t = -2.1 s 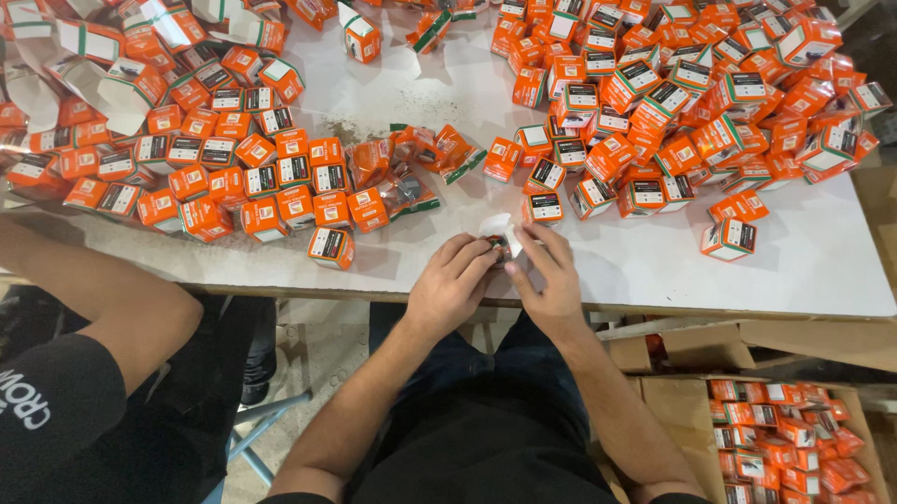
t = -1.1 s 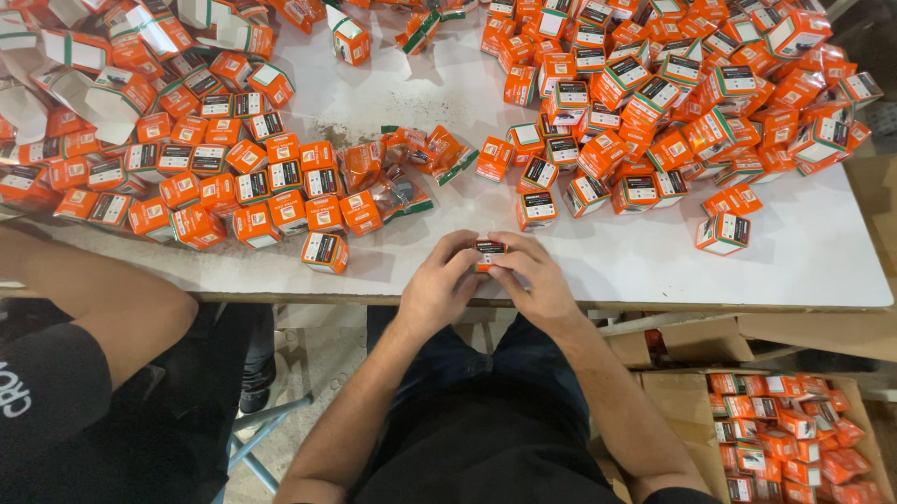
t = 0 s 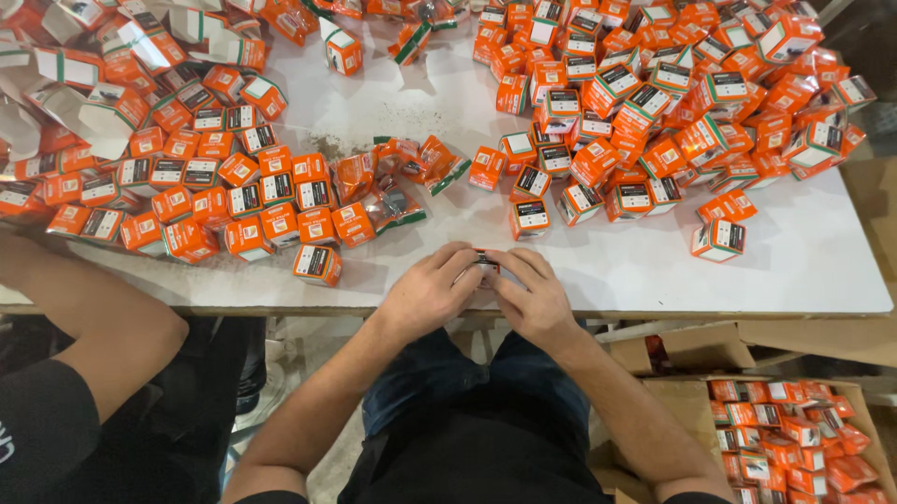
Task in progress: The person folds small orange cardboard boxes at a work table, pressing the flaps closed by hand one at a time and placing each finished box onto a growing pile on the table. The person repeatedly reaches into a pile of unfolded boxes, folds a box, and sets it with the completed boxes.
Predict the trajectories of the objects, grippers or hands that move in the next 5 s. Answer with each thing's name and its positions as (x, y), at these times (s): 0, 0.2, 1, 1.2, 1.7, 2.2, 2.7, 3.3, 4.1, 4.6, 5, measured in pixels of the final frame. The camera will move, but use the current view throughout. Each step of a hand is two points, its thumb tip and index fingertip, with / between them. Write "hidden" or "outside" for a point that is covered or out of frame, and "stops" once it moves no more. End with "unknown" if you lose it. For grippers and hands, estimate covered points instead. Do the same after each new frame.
small orange cardboard box: (485, 266) (482, 263) (488, 266) (494, 241) (512, 201) stops
small orange cardboard box: (343, 52) (343, 52) (343, 52) (343, 52) (343, 52) (340, 57) (430, 61) (478, 270) (506, 265) (492, 266) (494, 264)
orange and green plastic packet: (442, 165) (442, 165) (442, 165) (442, 165) (449, 171) hidden hidden (512, 279) (533, 268) (494, 265) (495, 270)
left hand: (470, 292)/(473, 272) (460, 289)/(471, 268) (462, 304)/(473, 278) (453, 268)/(460, 247) (459, 185)/(438, 188) (350, 29)/(326, 25) (433, 104)/(421, 64) (451, 288)/(459, 267) (496, 283)/(492, 250) (496, 282)/(494, 236) (496, 285)/(489, 249)
right hand: (499, 292)/(488, 272) (496, 288)/(488, 273) (493, 292)/(485, 272) (502, 259)/(497, 241) (477, 266)/(486, 234) (480, 306)/(489, 297) (506, 279)/(504, 258) (495, 263)/(497, 255) (510, 265)/(522, 241) (494, 274)/(499, 249) (504, 275)/(502, 256)

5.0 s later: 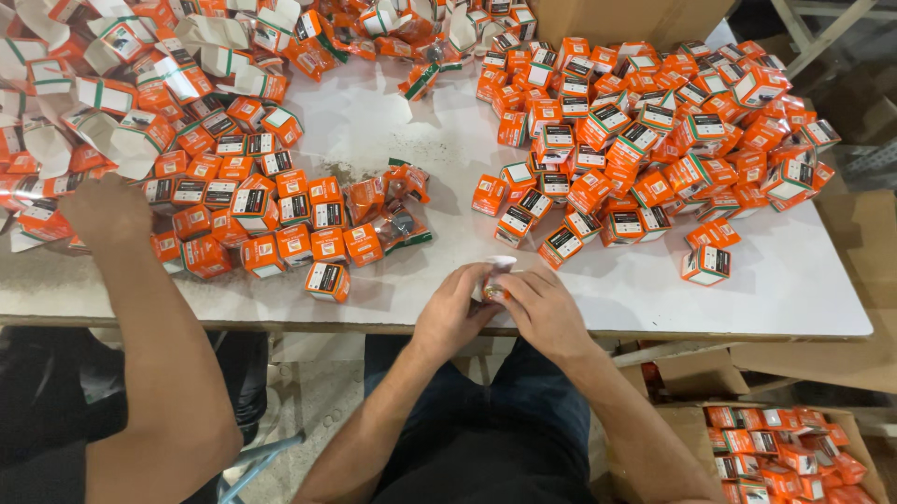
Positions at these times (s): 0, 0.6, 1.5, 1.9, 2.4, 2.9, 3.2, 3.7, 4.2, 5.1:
small orange cardboard box: (495, 286) (501, 278) (502, 287) (499, 291) (499, 293) (498, 296) (500, 293) (514, 270) hidden hidden
orange and green plastic packet: (408, 181) (408, 181) (408, 181) (408, 181) (408, 181) (408, 181) (408, 181) (408, 181) (436, 209) (558, 237)
left hand: (496, 309)/(490, 272) (492, 310)/(488, 277) (495, 314)/(487, 294) (494, 316)/(486, 284) (493, 316)/(493, 299) (488, 319)/(489, 305) (492, 320)/(488, 311) (463, 268)/(454, 229) (435, 233)/(440, 211) (289, 86)/(265, 73)
right hand: (503, 298)/(501, 280) (494, 301)/(501, 274) (504, 294)/(512, 269) (506, 301)/(504, 287) (509, 306)/(504, 294) (510, 310)/(502, 299) (510, 317)/(506, 306) (528, 288)/(526, 274) (476, 250)/(472, 233) (565, 227)/(558, 207)

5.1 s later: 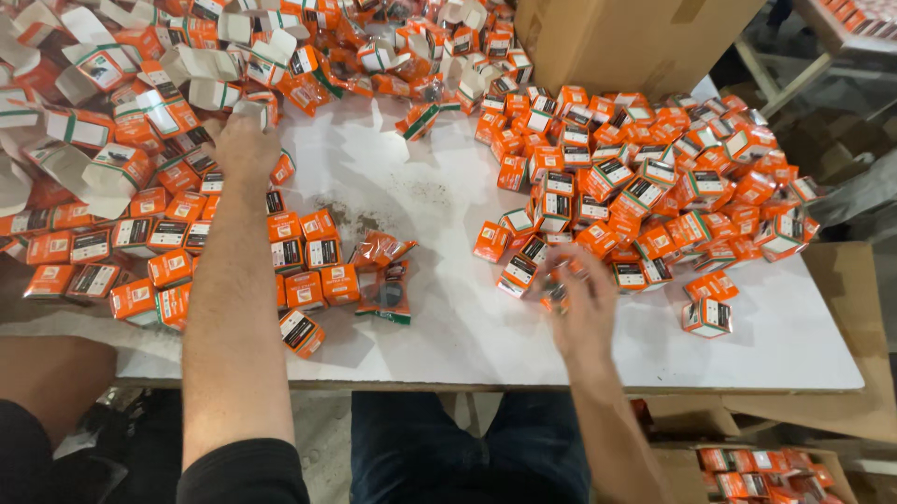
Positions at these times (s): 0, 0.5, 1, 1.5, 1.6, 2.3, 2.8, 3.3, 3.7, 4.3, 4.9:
small orange cardboard box: (255, 112) (259, 96) (481, 333) (476, 323) (480, 318) (485, 317) (491, 331) (489, 331) (494, 326) (490, 334) (487, 334)
orange and green plastic packet: (561, 287) (627, 270) (518, 338) (517, 335) (528, 338) (491, 326) (492, 336) (487, 335) (492, 333) hidden hidden
left hand: (280, 116)/(255, 101) (277, 88)/(281, 79) (464, 363)/(478, 351) (482, 345)/(462, 328) (481, 342)/(466, 319) (479, 349)/(474, 305) (483, 359)/(492, 317) (480, 350)/(470, 318) (477, 356)/(482, 334) (476, 354)/(470, 333) (479, 359)/(476, 353)
right hand: (561, 270)/(554, 250) (651, 232)/(642, 229) (496, 327)/(498, 311) (495, 325)/(502, 314) (504, 344)/(516, 303) (491, 347)/(489, 311) (491, 319)/(491, 308) (489, 342)/(485, 319) (496, 339)/(515, 299) (491, 356)/(494, 332) (499, 360)/(491, 339)

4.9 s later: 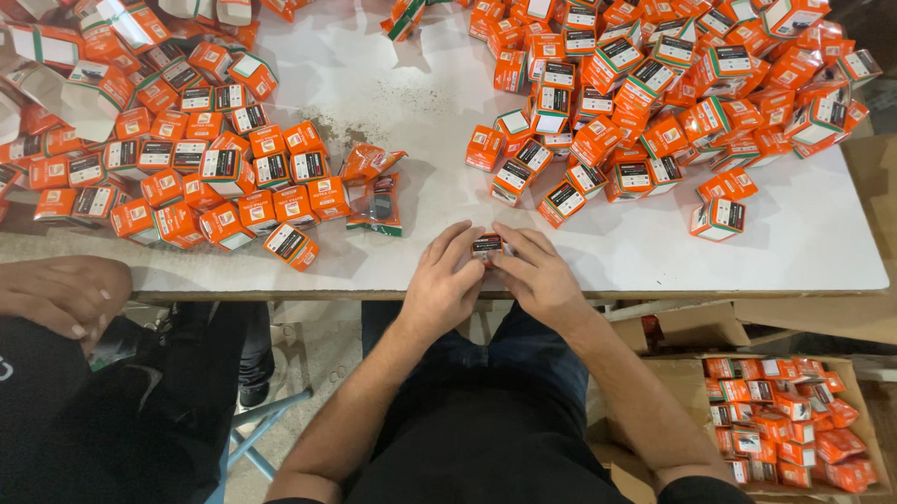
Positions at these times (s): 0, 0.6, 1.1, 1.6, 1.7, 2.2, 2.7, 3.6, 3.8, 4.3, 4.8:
small orange cardboard box: (486, 248) (553, 155) hidden hidden hidden hidden hidden hidden hidden hidden hidden
small orange cardboard box: hidden hidden hidden hidden hidden hidden (460, 178) (465, 206) (485, 244) stops
orange and green plastic packet: (370, 162) (429, 173) (445, 211) (463, 236) (463, 236) (446, 216) (468, 219) (480, 221) (502, 257) (521, 256) (525, 258)
bunch of open orange boxes: hidden hidden outside outside outside (391, 87) (408, 74) (363, 69) stops
bunch of closed orange boxes: (272, 188) (272, 188) (272, 188) (272, 188) (272, 188) (272, 188) (272, 188) (272, 188) (272, 188) (270, 193) (148, 139)
small orange cardboard box: (290, 246) (290, 246) (290, 246) (290, 246) (290, 246) (290, 246) (290, 246) (290, 246) (290, 246) (275, 249) (234, 225)
left hand: (481, 275)/(477, 267) (439, 213)/(441, 193) outside outside outside (388, 28)/(365, 3) (435, 27)/outside (442, 267)/(461, 234) (469, 271)/(496, 238) (361, 201)/(359, 168) (249, 138)/(248, 109)
right hand: (502, 275)/(493, 254) (510, 204)/(511, 184) (426, 239)/(430, 207) (461, 255)/(451, 238) (460, 258)/(456, 242) (437, 242)/(432, 205) (471, 220)/(452, 200) (479, 212)/(480, 194) (498, 249)/(498, 225) (511, 235)/(515, 229) (514, 243)/(519, 235)

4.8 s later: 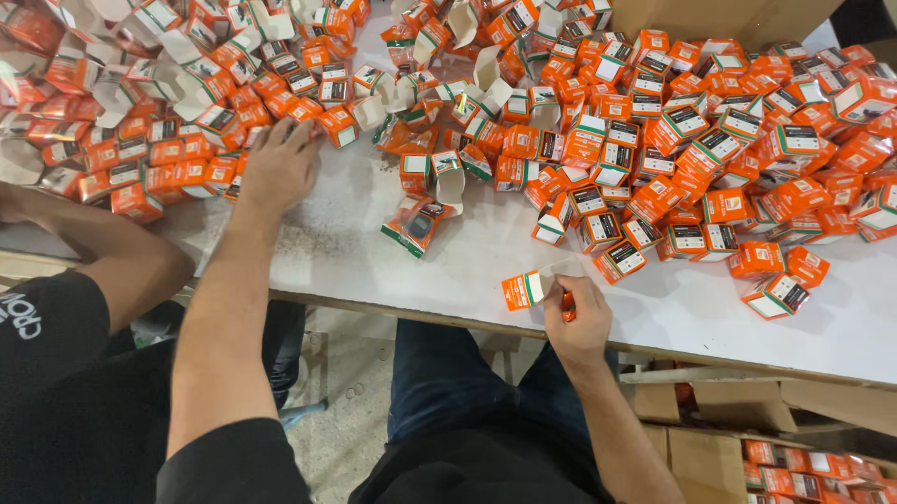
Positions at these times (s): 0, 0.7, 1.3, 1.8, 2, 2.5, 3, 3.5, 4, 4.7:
orange and green plastic packet: (566, 302) (537, 315) (550, 294) (527, 289) (525, 289) (523, 298) (524, 285) (529, 281) hidden hidden
small orange cardboard box: (302, 235) (250, 191) stops
left hand: (321, 157)/(325, 131) (465, 299)/(493, 280) (515, 315)/(506, 281) (523, 314)/(521, 261) (522, 318)/(521, 265) (519, 317)/(529, 271) (514, 310)/(510, 272) (512, 312)/(519, 289) (513, 308)/(515, 291) (511, 311)/(511, 282)
right hand: (554, 287)/(560, 279) (532, 297)/(529, 283) (529, 285)/(544, 271) (533, 285)/(531, 271) (534, 270)/(537, 262) (528, 319)/(532, 283) (525, 302)/(528, 283) (529, 288)/(550, 267) (531, 303)/(538, 282) (524, 302)/(522, 286)

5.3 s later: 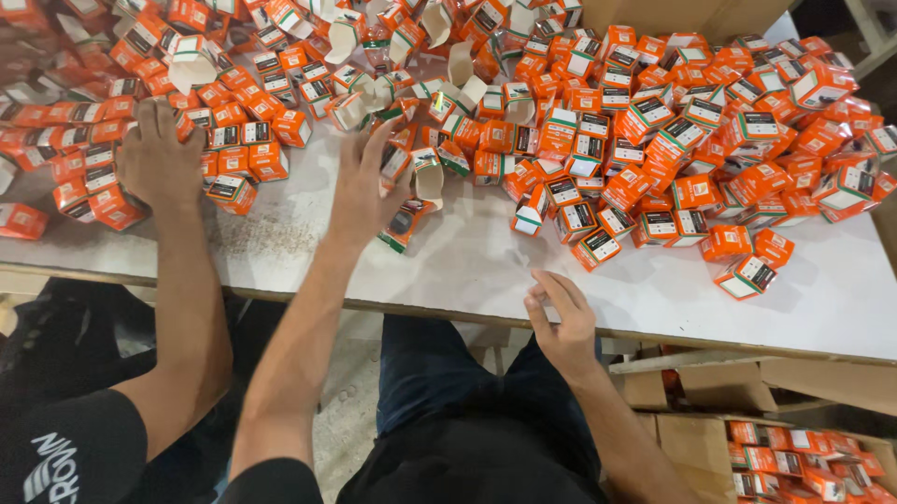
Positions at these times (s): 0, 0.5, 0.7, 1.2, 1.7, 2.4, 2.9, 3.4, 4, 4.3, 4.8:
small orange cardboard box: (428, 174) (428, 174) (428, 174) (428, 192) (469, 207) (512, 279) (514, 275) (508, 278) (507, 273) (504, 276) (526, 276)
orange and green plastic packet: (402, 224) (402, 224) (390, 217) (489, 275) (537, 286) (553, 279) (565, 284) (508, 281) (505, 281) (502, 280) (526, 280)
bunch of closed orange boxes: (231, 150) (252, 145) (246, 134) (240, 149) (240, 149) (240, 149) (240, 149) hidden hidden hidden hidden
left hand: (405, 177)/(389, 127) (309, 149)/(271, 104) (306, 108)/(254, 61) (403, 180)/(440, 165) (460, 234)/(462, 202) (501, 290)/(486, 271) (512, 301)/(504, 264) (509, 307)/(504, 253) (508, 306)/(508, 265) (505, 299)/(489, 265) (504, 306)/(516, 275)
right hand: (529, 296)/(536, 271) (450, 285)/(451, 255) (362, 242)/(361, 207) (488, 278)/(478, 264) (517, 261)/(522, 283) (536, 268)/(533, 257) (546, 298)/(577, 259) (519, 276)/(526, 259) (509, 299)/(516, 273) (510, 292)/(514, 267) (517, 297)/(543, 262)

